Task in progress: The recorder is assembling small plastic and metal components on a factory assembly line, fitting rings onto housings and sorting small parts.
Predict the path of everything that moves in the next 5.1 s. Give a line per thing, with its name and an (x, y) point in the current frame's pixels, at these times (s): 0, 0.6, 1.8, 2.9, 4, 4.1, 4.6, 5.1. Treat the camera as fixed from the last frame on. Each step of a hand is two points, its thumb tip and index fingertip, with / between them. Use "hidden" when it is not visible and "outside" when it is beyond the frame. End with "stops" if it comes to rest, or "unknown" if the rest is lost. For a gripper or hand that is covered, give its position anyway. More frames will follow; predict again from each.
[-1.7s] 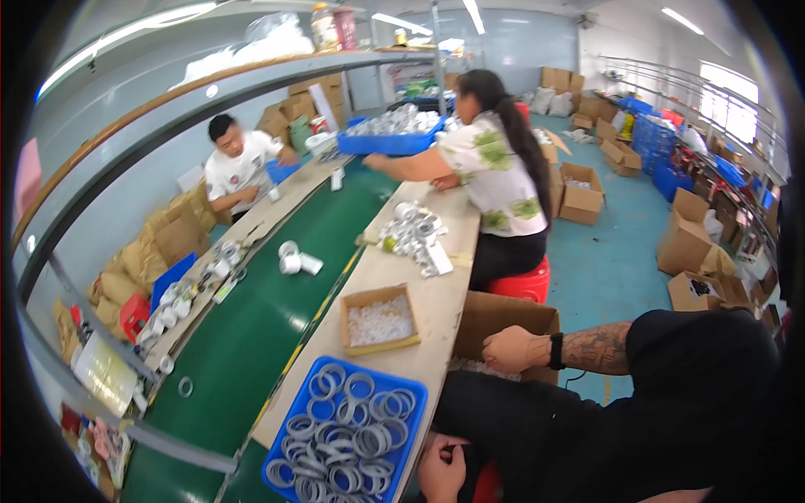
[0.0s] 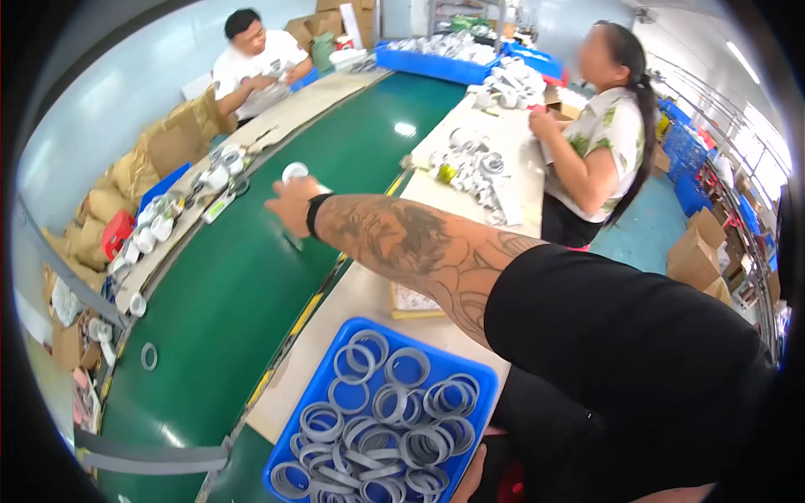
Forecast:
white plastic housing with flat handle: (296, 177) (328, 180) outside outside outside outside outside outside
left hand: (478, 462)/(451, 455) (507, 465)/(488, 454) outside outside outside outside outside outside
right hand: (300, 225)/(289, 216) (345, 209)/(327, 182) outside outside outside outside outside outside

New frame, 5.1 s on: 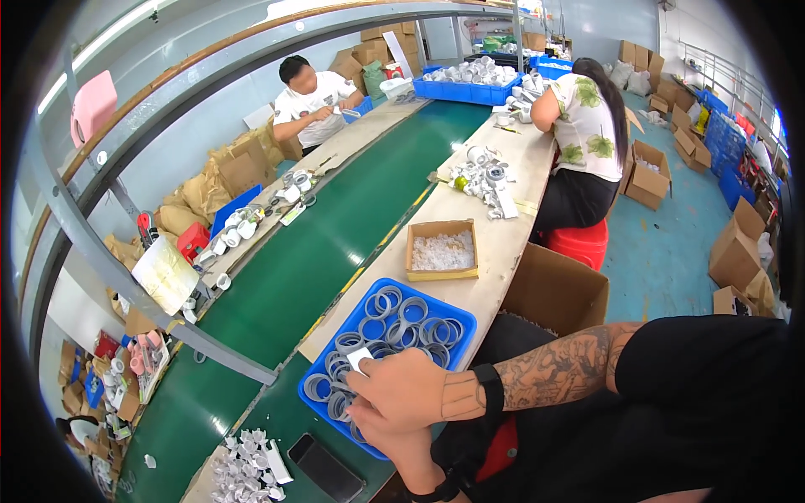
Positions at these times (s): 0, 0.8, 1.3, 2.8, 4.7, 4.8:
white plastic housing with flat handle: (361, 363) (378, 362) (381, 367) (474, 422) hidden hidden
left hand: (409, 386)/(382, 383) (431, 385)/(403, 380) (434, 400)/(402, 393) (490, 423)/(480, 394) (205, 396)/(193, 396) (199, 394)/(193, 393)
right hand: (358, 413)/(369, 389) (374, 419)/(386, 409) (386, 425)/(390, 417) (484, 419)/(452, 423) (579, 352)/(575, 340) (579, 354)/(573, 339)

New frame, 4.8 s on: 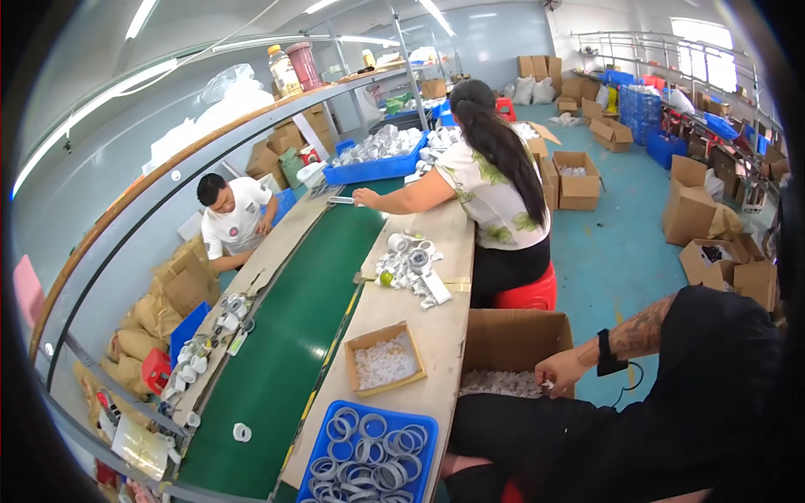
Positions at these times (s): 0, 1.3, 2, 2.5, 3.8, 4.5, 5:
left hand: outside (462, 480)/(445, 477) (463, 480)/(443, 474) (465, 469)/(446, 465) (458, 477)/(438, 472) (461, 482)/(452, 483) (465, 483)/(452, 482)
right hand: (556, 402)/(546, 388) (414, 345)/(418, 326) (416, 343)/(434, 345) (440, 312)/(446, 313) (412, 336)/(427, 338) (418, 342)/(436, 344) (417, 343)/(434, 344)

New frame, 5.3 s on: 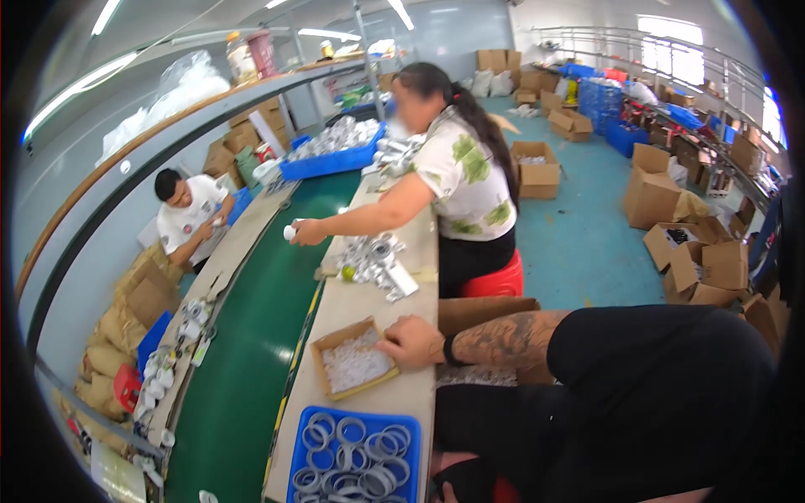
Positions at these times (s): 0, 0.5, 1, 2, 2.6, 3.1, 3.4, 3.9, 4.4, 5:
right hand: (383, 348)/(399, 348) (379, 352)/(396, 353) (380, 350)/(398, 353) (379, 352)/(397, 353) (378, 352)/(396, 353) (392, 300)/(388, 259) (455, 409)/(431, 376) (474, 418)/(441, 389) (473, 417)/(441, 390) (303, 345)/(310, 339)

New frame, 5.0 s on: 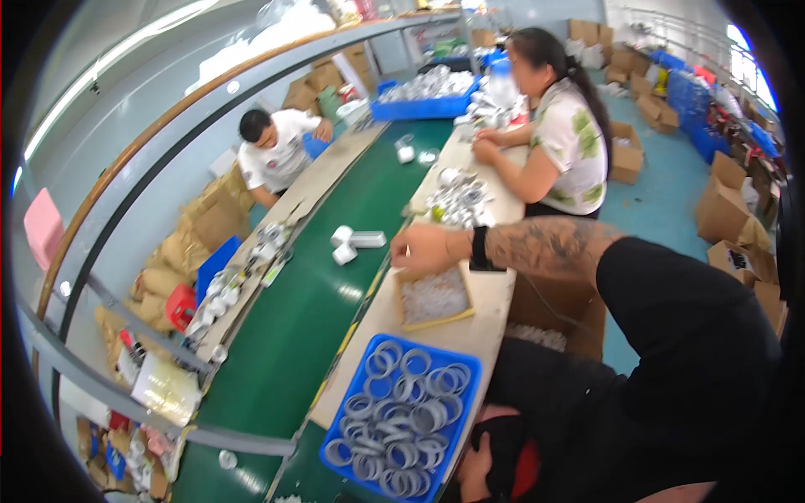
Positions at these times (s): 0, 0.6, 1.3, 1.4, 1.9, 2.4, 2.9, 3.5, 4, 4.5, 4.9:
white plastic housing with flat handle: (351, 238) (336, 240) (368, 276) (377, 327) (410, 421) (420, 428) (420, 446) (430, 447) (462, 501) (449, 471) (436, 491)
white plastic cap: (345, 254) (334, 259) (344, 260) (349, 299) (386, 383) (407, 391) (414, 415) (425, 424) outside (431, 460) (424, 465)
left hand: (490, 435)/(472, 436) (490, 431)/(465, 424) (490, 440)/(476, 450) (499, 444)/(487, 453) (512, 452)/(494, 459) (498, 499)/(492, 484) (448, 440)/(388, 434) (455, 443)/(412, 437) outside (470, 471)/(410, 452) (475, 467)/(413, 449)
right hand: (402, 267)/(408, 263) (353, 267)/(343, 260) (356, 285)/(339, 250) (360, 325)/(344, 286) (395, 391)/(386, 371) (419, 391)/(394, 393) (424, 440)/(418, 411) (458, 438)/(436, 418) (493, 292)/(490, 261) (453, 458)/(410, 436) (439, 481)/(406, 463)

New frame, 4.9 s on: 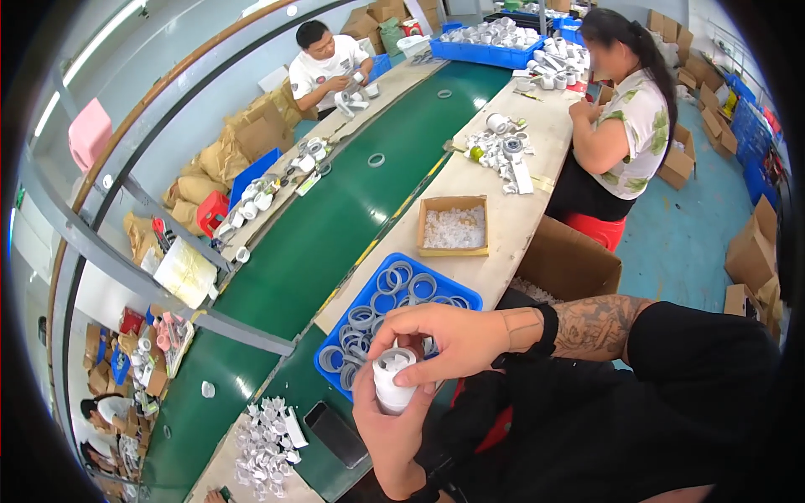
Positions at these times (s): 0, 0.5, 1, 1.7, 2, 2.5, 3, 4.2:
white plastic housing with flat handle: (395, 394) (338, 310) (298, 334) (328, 370) (344, 387) (374, 417) (419, 441) (509, 424)
white plastic cap: (394, 368) hidden hidden hidden hidden hidden (359, 227) (359, 227)
left hand: (441, 389)/(392, 359) (403, 345)/(362, 332) (367, 365)/(351, 359) (412, 325)/(384, 311) (416, 327)/(384, 310) (410, 418)/(392, 412) (440, 432)/(425, 418) (527, 434)/(527, 409)
right hand: (403, 388)/(380, 364) (363, 372)/(368, 346) (323, 378)/(333, 353) (370, 326)/(374, 319) (373, 324)/(380, 322) (360, 248)/(371, 266) (415, 431)/(404, 424) (523, 418)/(504, 400)

